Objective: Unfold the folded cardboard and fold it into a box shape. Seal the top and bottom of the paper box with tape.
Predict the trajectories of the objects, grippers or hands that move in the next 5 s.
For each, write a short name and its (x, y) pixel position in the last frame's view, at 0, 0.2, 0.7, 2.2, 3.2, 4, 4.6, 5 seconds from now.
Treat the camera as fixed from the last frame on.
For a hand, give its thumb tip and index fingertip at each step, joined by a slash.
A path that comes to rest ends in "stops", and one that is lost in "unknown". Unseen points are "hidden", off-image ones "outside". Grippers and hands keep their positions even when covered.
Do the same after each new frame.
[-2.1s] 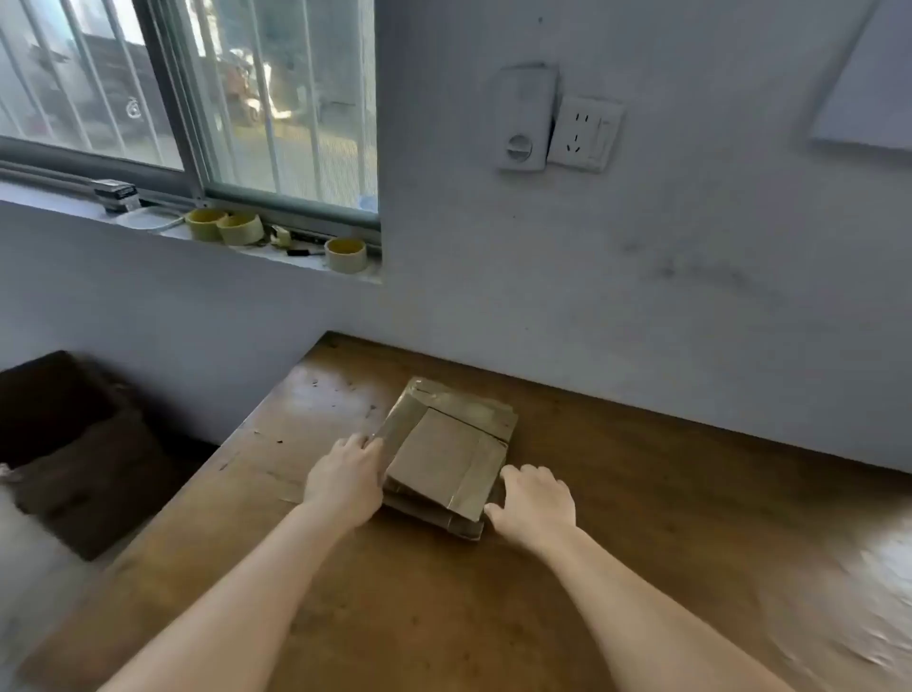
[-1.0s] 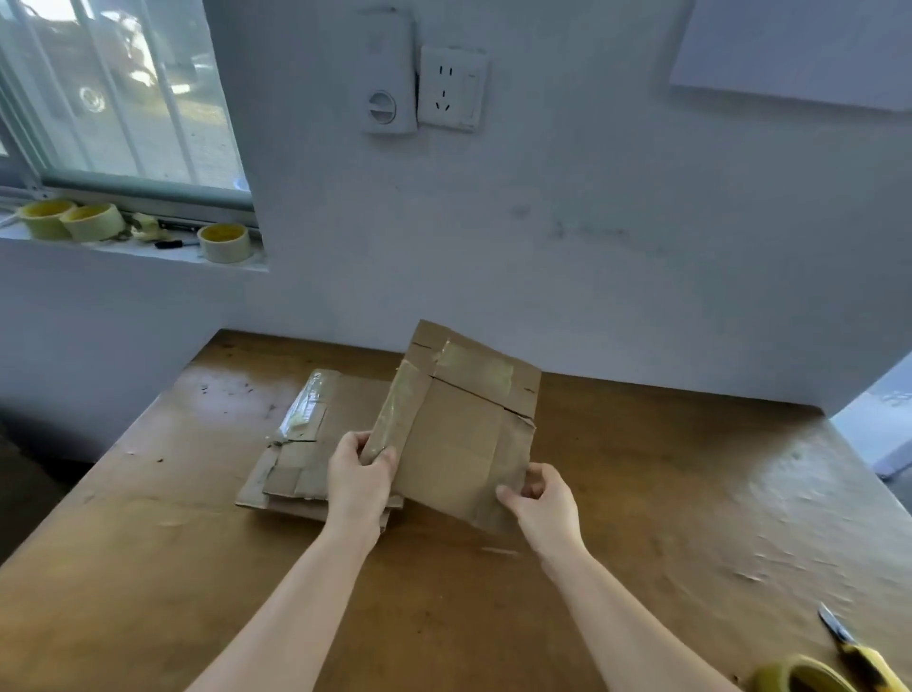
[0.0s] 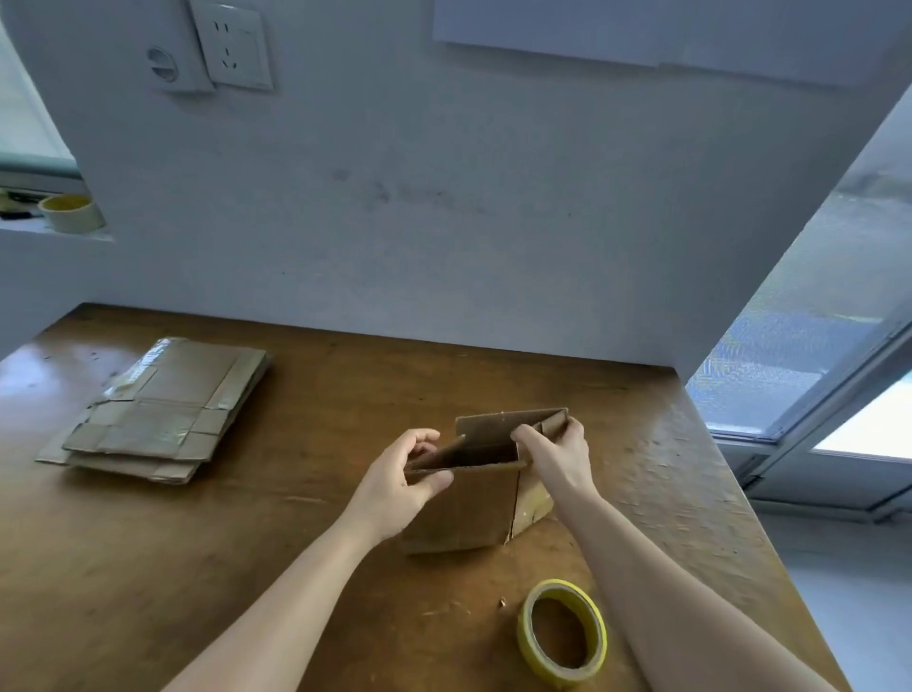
small brown cardboard box: (482, 485) (484, 483) (511, 493) (514, 501) (517, 514) (515, 504) stops
yellow tape roll: (561, 632) (561, 632) (561, 632) (561, 632) (539, 463) (534, 455) (528, 443) (516, 451)
left hand: (449, 471)/(444, 437) (428, 438)/(428, 426) (458, 462)/(454, 454) (479, 479)/(475, 452) (468, 480)/(478, 460) (456, 445)/(465, 461) (448, 451)/(455, 463) (427, 464)/(432, 474)
right hand: (514, 429)/(551, 418) (525, 448)/(542, 422) (538, 483)/(545, 445) (545, 504)/(567, 495) (547, 462)/(548, 472) (513, 448)/(528, 447) (497, 434)/(530, 436) (490, 440)/(496, 422)

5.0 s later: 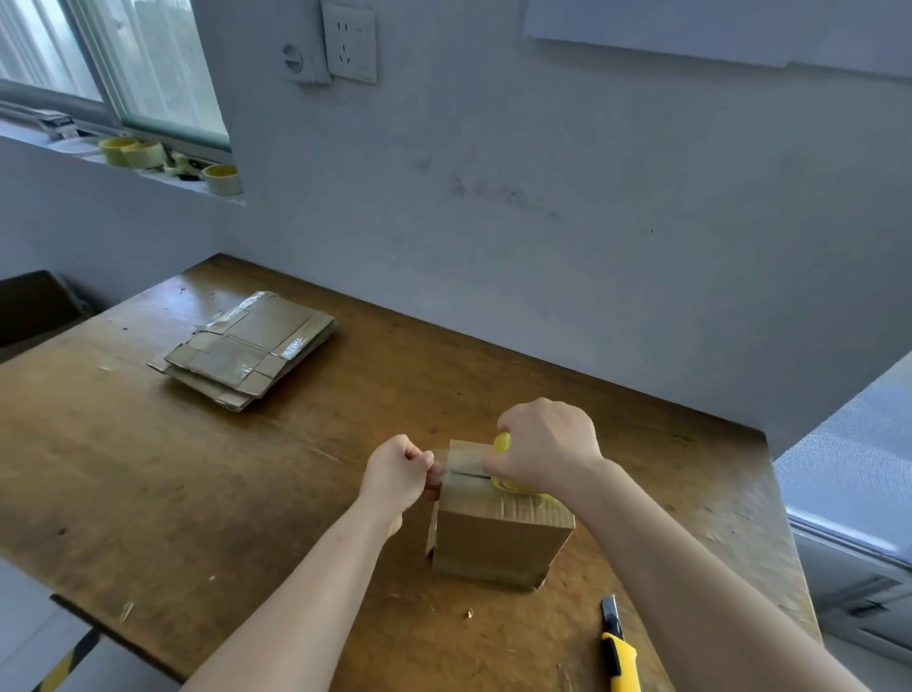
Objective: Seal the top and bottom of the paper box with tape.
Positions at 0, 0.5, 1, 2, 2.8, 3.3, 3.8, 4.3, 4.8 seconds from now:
small brown cardboard box: (499, 514) (499, 514) (497, 520) (511, 522) (515, 524) (532, 537) (534, 537) stops
yellow tape roll: (516, 464) (508, 463) (507, 468) (536, 465) (533, 455) (593, 488) (637, 524) (649, 559) (644, 563)
left hand: (425, 450)/(425, 461) (433, 457)/(432, 472) (430, 462)/(420, 456) (460, 446)/(467, 430) (471, 444)/(479, 428) (494, 457)/(502, 448) (504, 462)/(510, 452) (506, 460)/(507, 447) (542, 483)/(521, 442)
right hand: (482, 442)/(500, 427) (479, 443)/(496, 433) (475, 452)/(494, 440) (492, 435)/(540, 463) (505, 425)/(528, 453) (548, 456)/(579, 467) (597, 471)/(623, 493) (591, 501)/(624, 517) (587, 503)/(623, 529)

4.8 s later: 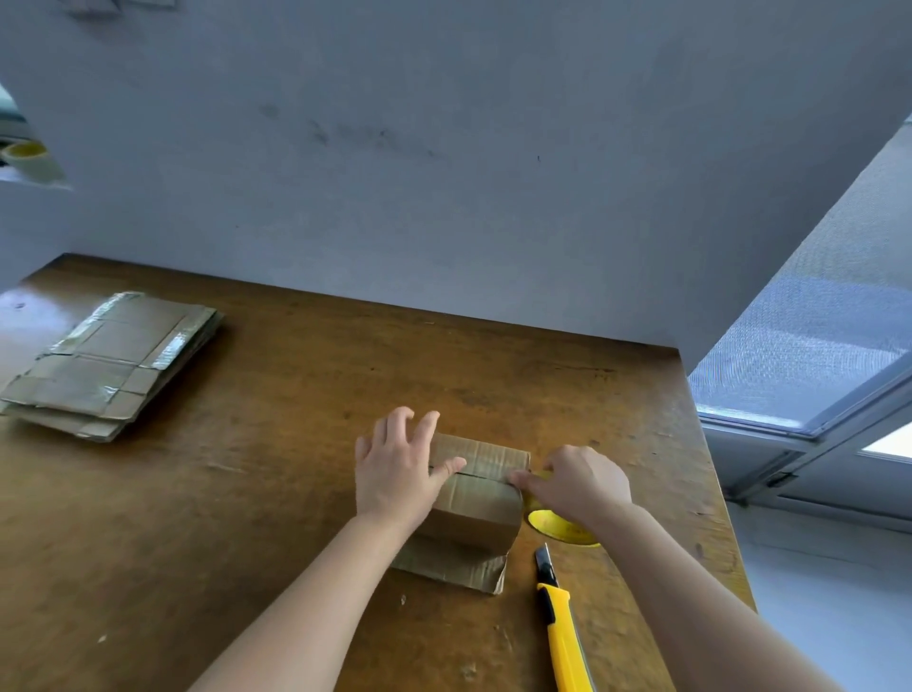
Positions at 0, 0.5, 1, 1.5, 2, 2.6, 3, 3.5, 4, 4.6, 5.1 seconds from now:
small brown cardboard box: (460, 507) (395, 447) (396, 444) (396, 435) (395, 431) (402, 423) (402, 423) (402, 423) (402, 423) (402, 423) (395, 419)
yellow tape roll: (563, 514) (447, 520) (456, 558) (438, 542) (432, 545) (421, 541) (423, 534) (414, 536) (401, 544) (374, 540) (374, 540)
yellow and black utility knife: (564, 634) (564, 634) (564, 634) (564, 634) (564, 634) (564, 634) (572, 682) (494, 541) (481, 499) (487, 548) (456, 531)
left hand: (456, 454)/(431, 414) (411, 441)/(417, 407) (434, 461)/(419, 404) (423, 468)/(425, 402) (428, 464)/(420, 392) (408, 495)/(408, 488) (399, 490)/(404, 477) (400, 487)/(407, 489) (394, 490)/(398, 490) (384, 484)/(386, 491) (376, 478)/(381, 474)
right hand: (504, 464)/(546, 479) (440, 501)/(429, 504) (430, 494)/(452, 520) (419, 503)/(427, 499) (427, 520)/(419, 517) (436, 509)/(432, 536) (535, 621)/(562, 572) (453, 496)/(462, 489) (460, 487)/(448, 472) (450, 544)/(467, 517) (384, 477)/(385, 427)

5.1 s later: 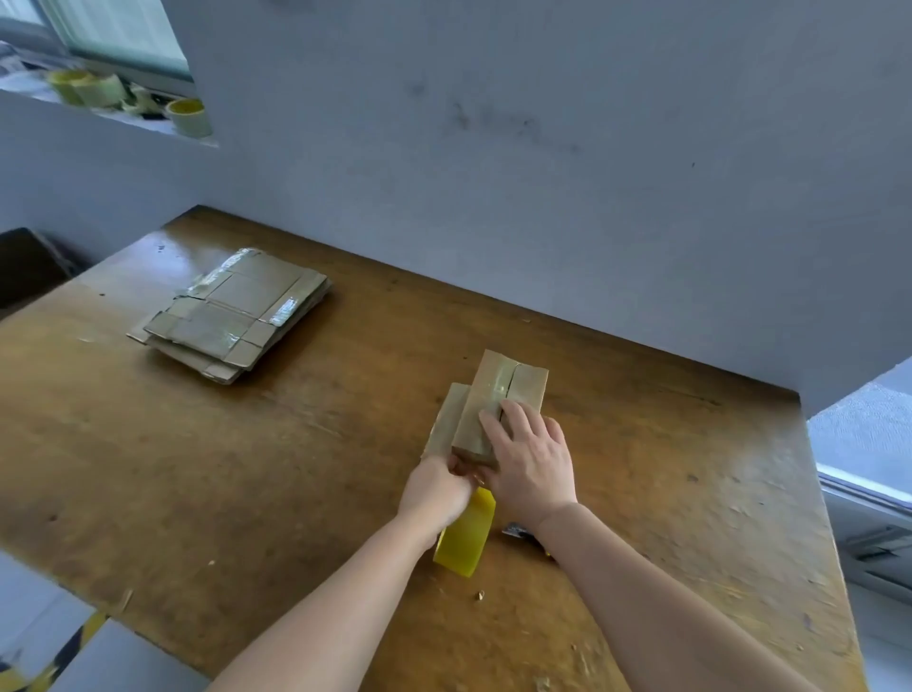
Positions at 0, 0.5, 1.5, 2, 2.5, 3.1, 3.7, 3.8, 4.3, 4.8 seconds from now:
small brown cardboard box: (494, 414) (492, 410) (491, 422) (486, 417) (488, 404) (489, 400) (464, 412) (466, 412) (447, 413) (608, 395)
yellow tape roll: (465, 531) (436, 546) (430, 559) stops
left hand: (471, 470)/(474, 466) (462, 485)/(457, 500) (472, 479)/(455, 406) (477, 470)/(472, 396) (484, 446)/(461, 375) (465, 428)/(431, 375) (443, 440)/(427, 386) (457, 403)/(447, 386) (438, 411)/(419, 390) (573, 399)/(565, 369)
right hand: (479, 470)/(487, 421) (478, 457)/(478, 410) (503, 468)/(495, 411) (498, 471)/(503, 409) (510, 427)/(531, 382) (531, 401)/(534, 415) (498, 409)/(518, 378) (469, 417)/(483, 388) (508, 417)/(528, 387) (652, 418)/(655, 396)

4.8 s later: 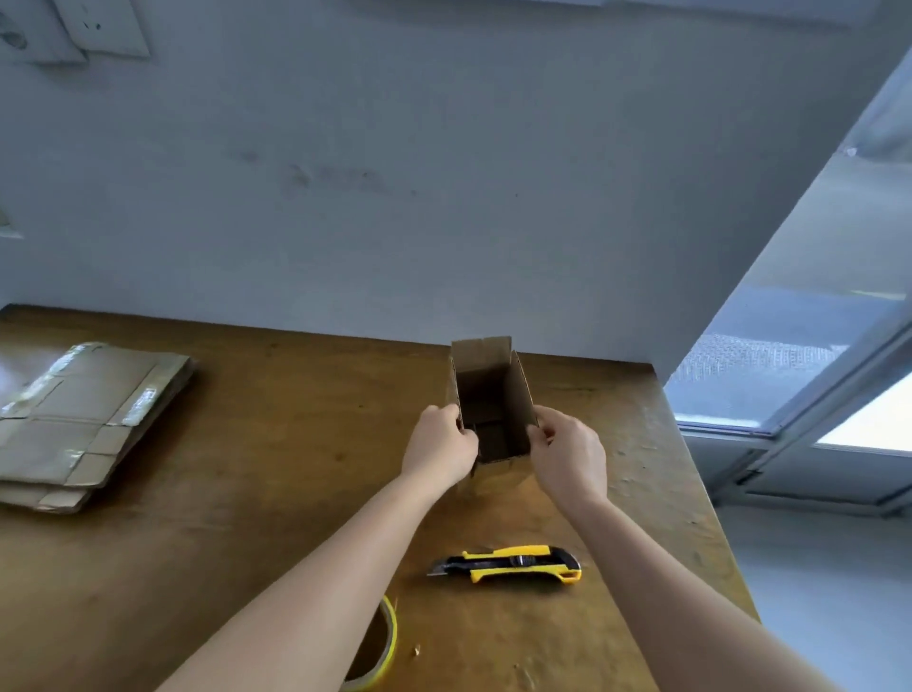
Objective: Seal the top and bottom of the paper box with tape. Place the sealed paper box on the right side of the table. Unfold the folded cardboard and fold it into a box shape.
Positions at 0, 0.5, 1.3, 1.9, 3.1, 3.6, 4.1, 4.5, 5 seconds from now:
small brown cardboard box: (490, 414) (615, 395) (629, 378) (644, 377) stops
brown cardboard box with old tape: (83, 415) (83, 415) (83, 415) (83, 415) (83, 415) (169, 422) (203, 400) (255, 382) (370, 397)
left hand: (465, 424)/(454, 397) (622, 392)/(610, 358) (594, 376)/(577, 357) (256, 510)/(243, 484) outside outside (9, 424)/(8, 413) (127, 405)/(132, 378) (325, 473)/(330, 426)
right hand: (536, 422)/(535, 401) (683, 393)/(676, 380) (667, 368)/(673, 341) (392, 474)/(388, 413) (54, 477)/(78, 438) (92, 446)/(147, 418) (116, 406)/(120, 396) (172, 397)/(180, 382) (332, 406)/(325, 419)

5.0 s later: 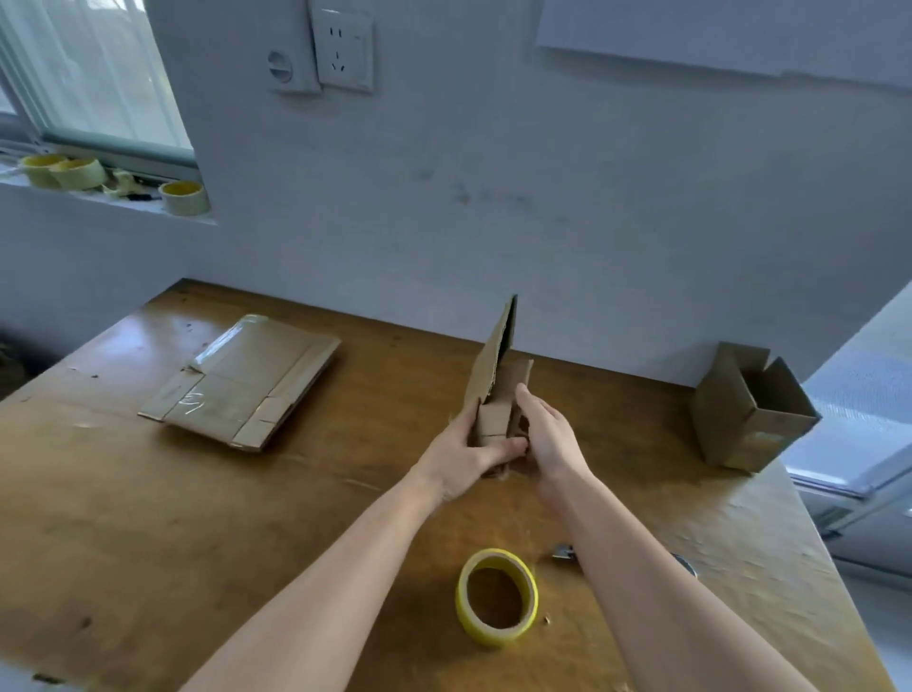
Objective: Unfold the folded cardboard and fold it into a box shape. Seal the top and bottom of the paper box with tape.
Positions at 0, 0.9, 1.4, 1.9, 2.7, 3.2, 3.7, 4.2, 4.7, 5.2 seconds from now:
brown cardboard box with old tape: (496, 392) (522, 451) (526, 443) (526, 446) (523, 456) (525, 459) (539, 466) (542, 458) stops
yellow tape roll: (496, 596) (496, 596) (496, 596) (496, 596) (496, 596) (497, 590) (530, 442) (552, 402) (543, 423) (553, 415)
left hand: (530, 437)/(516, 403) (477, 416)/(466, 391) (546, 466)/(503, 411) (507, 429)/(500, 385) (501, 424)/(498, 405) (475, 542)/(481, 548) (497, 416)/(499, 423) (495, 405)/(504, 397) (487, 404)/(486, 425) (476, 403)/(479, 421)
right hand: (513, 388)/(498, 399) (581, 458)/(578, 418) (538, 441)/(556, 411) (558, 434)/(552, 416) (540, 424)/(536, 427) (541, 432)/(535, 420) (551, 423)/(543, 431) (529, 390)/(536, 398) (518, 414)/(539, 421) (524, 407)/(548, 419)

